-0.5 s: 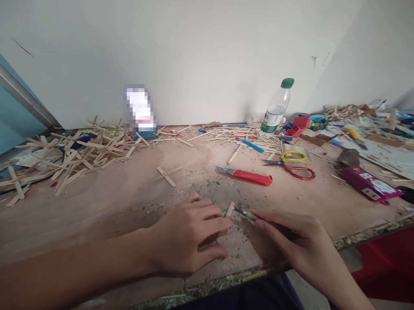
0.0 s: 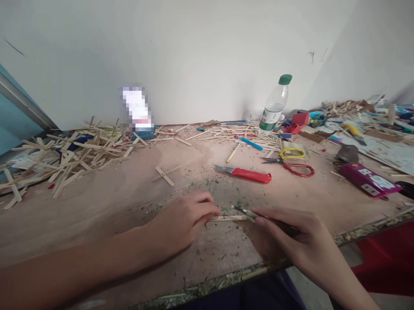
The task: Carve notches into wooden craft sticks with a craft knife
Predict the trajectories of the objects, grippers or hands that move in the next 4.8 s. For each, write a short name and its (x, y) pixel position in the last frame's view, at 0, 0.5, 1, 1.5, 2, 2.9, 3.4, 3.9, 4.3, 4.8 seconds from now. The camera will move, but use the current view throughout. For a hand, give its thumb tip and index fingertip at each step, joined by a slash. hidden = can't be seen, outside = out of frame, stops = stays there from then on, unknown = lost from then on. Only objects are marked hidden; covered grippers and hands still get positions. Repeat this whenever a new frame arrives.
wooden craft stick: (228, 218) (225, 218) (222, 215) (220, 233) (223, 231) (223, 225) stops
slim dark craft knife: (254, 216) (250, 223) (251, 224) (249, 227) (247, 232) (245, 227) (242, 226) stops
left hand: (213, 211)/(220, 220) (214, 214)/(219, 221) (213, 212)/(226, 209) (217, 216)/(219, 219) (214, 221)/(215, 229) (210, 215)/(210, 227) (204, 219)/(214, 228) (203, 219)/(210, 231) (205, 220)/(209, 232) (206, 222)/(207, 232)
right hand: (259, 217)/(249, 215) (251, 220)/(245, 230) (254, 218)/(251, 230) (255, 221)/(248, 230) (253, 230)/(244, 233) (248, 224)/(242, 226) (247, 224)/(238, 225) (245, 225)/(235, 226) (243, 223)/(239, 233) (243, 224)/(241, 235)

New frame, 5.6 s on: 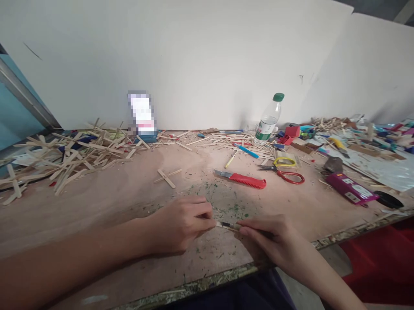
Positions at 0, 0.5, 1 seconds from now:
right hand: (239, 226)/(235, 238) (243, 224)/(237, 230) (239, 224)/(244, 245)

